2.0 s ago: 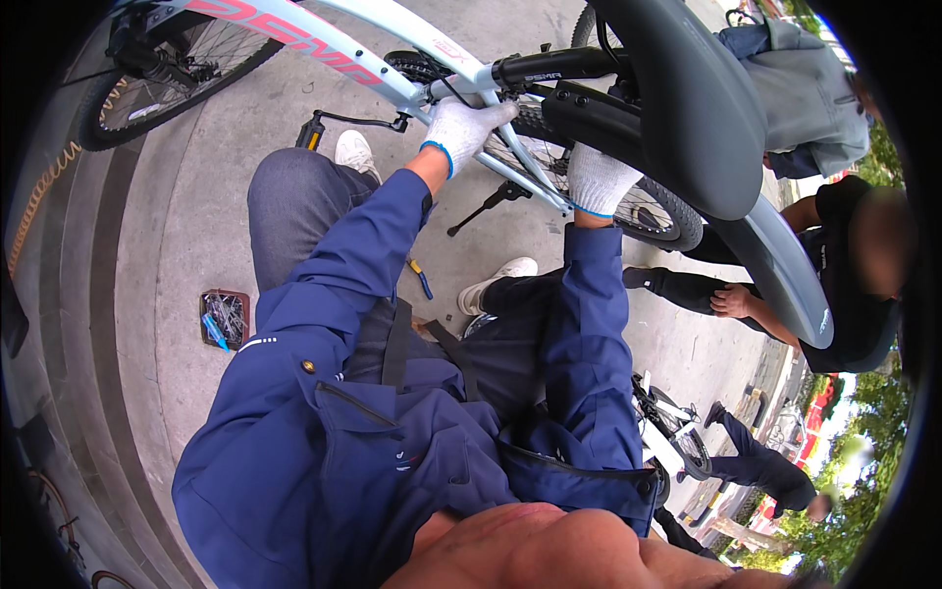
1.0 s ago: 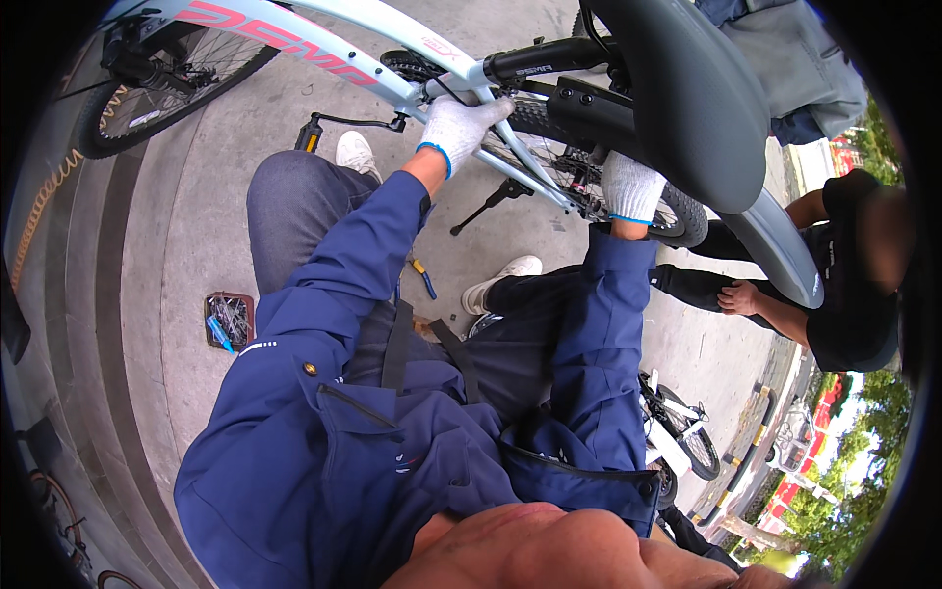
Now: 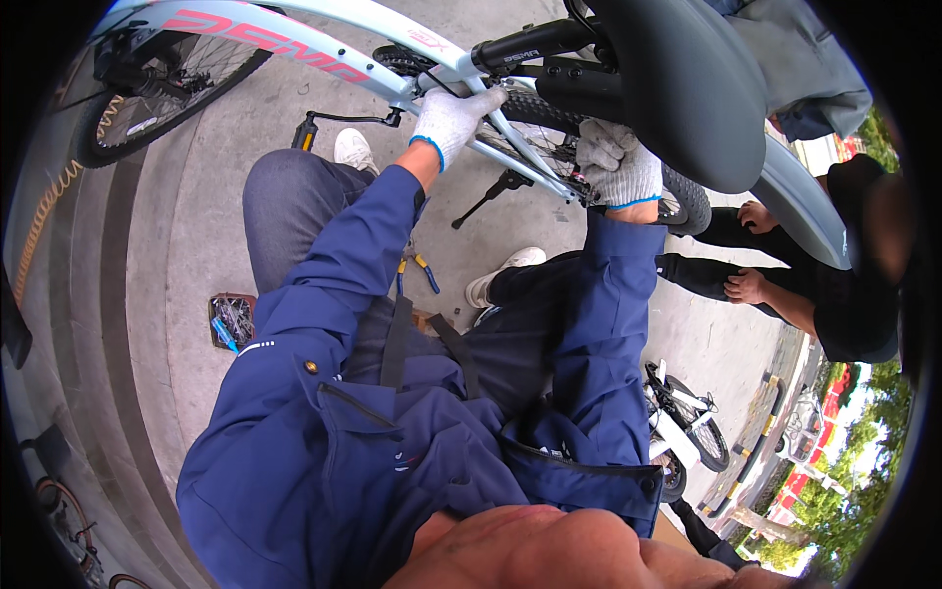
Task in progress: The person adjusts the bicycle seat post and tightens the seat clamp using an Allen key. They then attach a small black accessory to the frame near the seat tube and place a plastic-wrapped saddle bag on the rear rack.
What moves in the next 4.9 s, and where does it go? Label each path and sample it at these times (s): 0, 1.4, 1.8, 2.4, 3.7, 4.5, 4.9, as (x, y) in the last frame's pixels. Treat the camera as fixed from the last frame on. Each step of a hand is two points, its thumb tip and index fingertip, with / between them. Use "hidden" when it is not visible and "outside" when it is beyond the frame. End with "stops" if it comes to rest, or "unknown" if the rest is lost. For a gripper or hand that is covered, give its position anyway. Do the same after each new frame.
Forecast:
long silver Allen key: hidden hidden hidden hidden (539, 135) (514, 122) (519, 122)
right hand: (632, 95)/(627, 116) (634, 129)/(643, 101) (602, 124)/(613, 100) (617, 114)/(633, 93) (580, 125)/(566, 112) (512, 141)/(513, 139) (522, 139)/(525, 140)

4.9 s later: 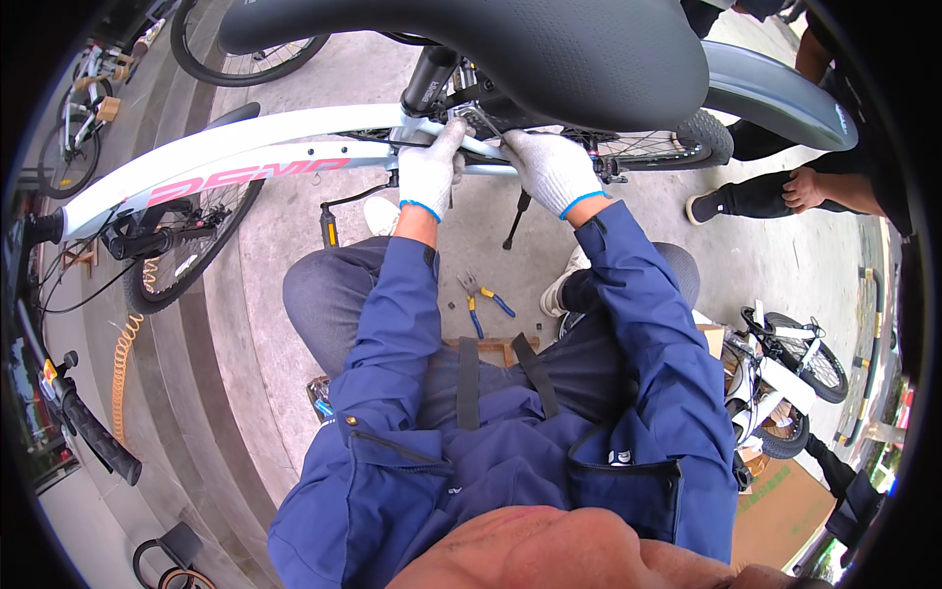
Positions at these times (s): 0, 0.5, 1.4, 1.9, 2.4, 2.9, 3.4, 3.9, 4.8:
long silver Allen key: (497, 135) (435, 165) (486, 139) (485, 141) (446, 181) (611, 190) (596, 132) (596, 130) (629, 159)
left hand: (459, 123)/(468, 134) (419, 131)/(457, 126) (458, 122)/(462, 141) (457, 122)/(465, 138) (449, 123)/(455, 129) (456, 120)/(464, 138) stops
right hand: (508, 150)/(514, 148) (437, 148)/(418, 157) (492, 148)/(494, 164) (484, 148)/(492, 160) (444, 176)/(430, 194) (626, 210)/(624, 223) (588, 142)/(597, 149) (592, 138)/(595, 144) (616, 184)/(608, 188)

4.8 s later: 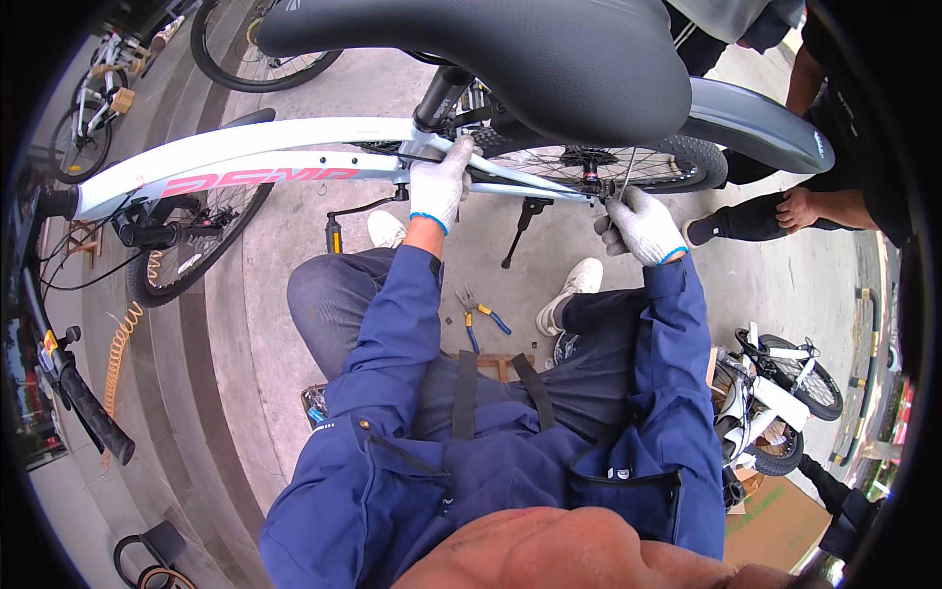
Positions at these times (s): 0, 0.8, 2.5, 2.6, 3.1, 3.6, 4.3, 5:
long silver Allen key: (627, 180) (557, 231) (439, 174) (455, 158) (497, 182) (487, 169) (430, 166) (496, 188)
left hand: (467, 138)/(476, 153) (466, 138)/(474, 153) (447, 152)/(471, 148) (431, 150)/(450, 142) (466, 140)/(468, 157) (464, 140)/(469, 160) (429, 151)/(443, 152) (466, 139)/(467, 157)
right hand: (614, 203)/(606, 208) (559, 269)/(553, 271) (425, 170)/(413, 175) (450, 157)/(437, 160) (491, 158)/(486, 180) (493, 172)/(489, 194) (434, 156)/(424, 153) (487, 164)/(482, 188)

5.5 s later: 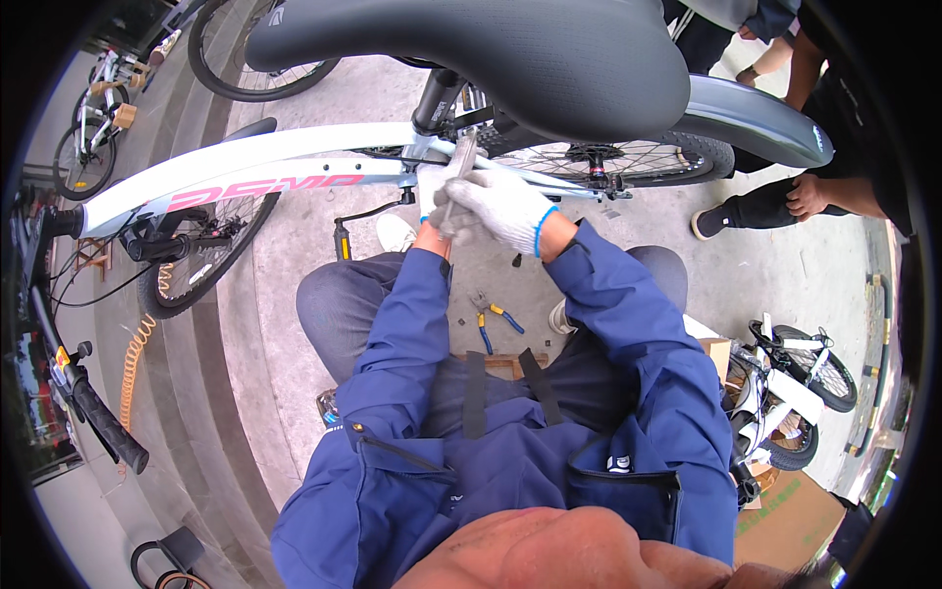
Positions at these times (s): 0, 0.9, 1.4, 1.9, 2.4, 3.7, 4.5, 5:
long silver Allen key: (458, 180) (496, 184) (500, 166) (480, 188) (451, 194) (499, 179) (488, 176) (408, 157)
right hand: (444, 177)/(433, 195) (489, 150)/(482, 177) (491, 154)/(498, 177) (478, 158)/(470, 182) (442, 187)/(430, 200) (498, 166)/(491, 190) (484, 170)/(482, 193) (403, 144)/(389, 152)

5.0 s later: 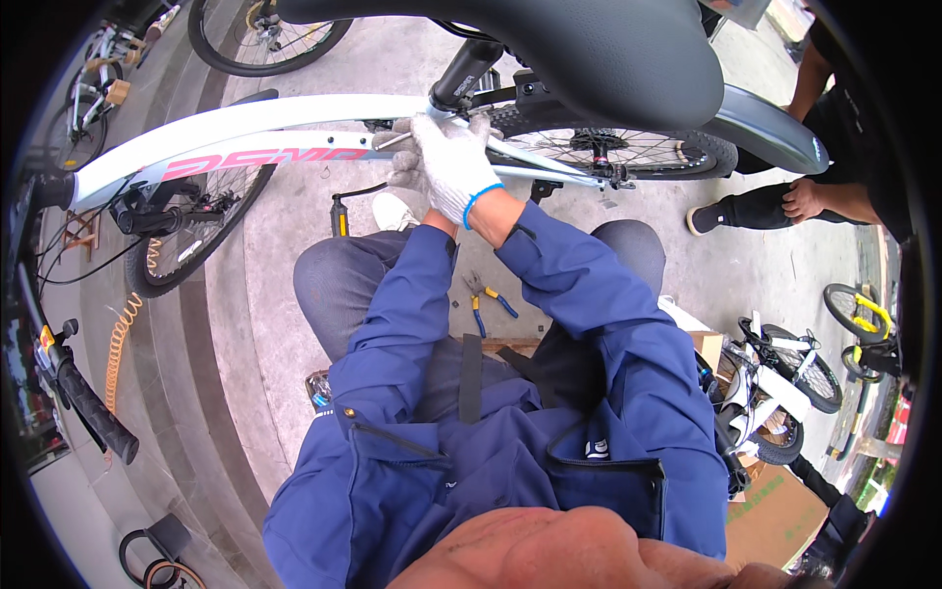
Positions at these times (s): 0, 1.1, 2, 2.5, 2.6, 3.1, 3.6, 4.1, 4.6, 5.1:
long silver Allen key: (419, 133) (506, 154) (423, 140) (487, 165) (495, 166) (500, 164) (491, 142) (487, 149) (468, 165) (434, 137)
left hand: (465, 128)/(476, 131) (482, 119)/(486, 139) (475, 145)/(473, 134) (473, 125)/(478, 133) (478, 122)/(484, 132) (477, 118)/(484, 136) (468, 118)/(472, 134) (462, 116)/(468, 125) (463, 124)/(469, 138) (442, 131)/(466, 121)
right hand: (415, 119)/(399, 126) (504, 151)/(497, 174) (421, 125)/(397, 141) (487, 138)/(473, 159) (493, 146)/(480, 168) (498, 149)/(486, 173) (495, 159)/(486, 178) (484, 150)/(471, 177) (459, 171)/(451, 180) (441, 129)/(431, 130)

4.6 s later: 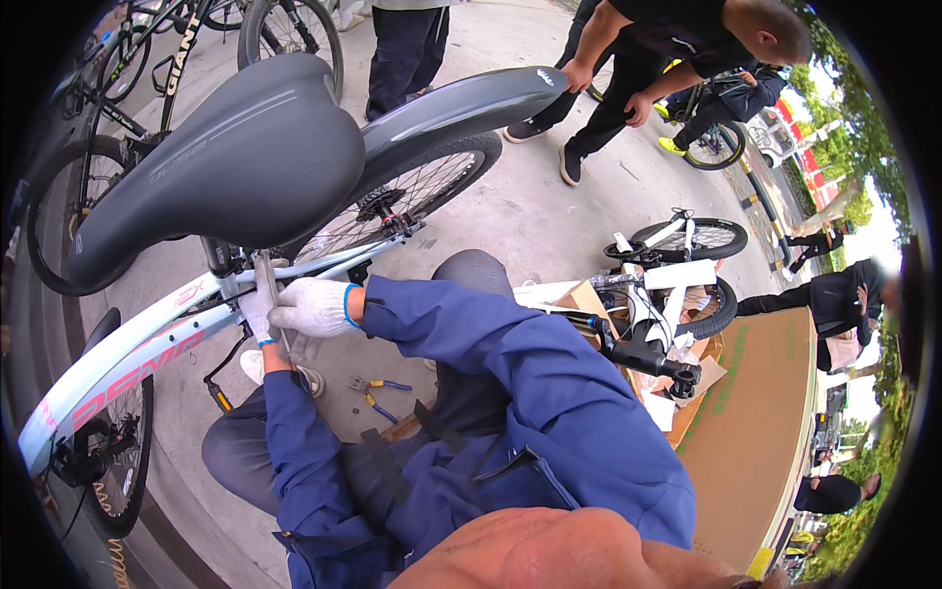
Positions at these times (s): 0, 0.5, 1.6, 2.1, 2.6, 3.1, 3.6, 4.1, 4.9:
long silver Allen key: (275, 302) (238, 295) (296, 286) (292, 260) (294, 292) (282, 301) (253, 292) (297, 288) (286, 296)
right hand: (269, 313)/(271, 322) (238, 286)/(234, 290) (285, 265)/(289, 286) (293, 258)/(305, 270) (279, 271)/(287, 286) (276, 316)/(281, 329) (243, 287)/(237, 287) (290, 276)/(296, 299) (280, 310)/(286, 327)

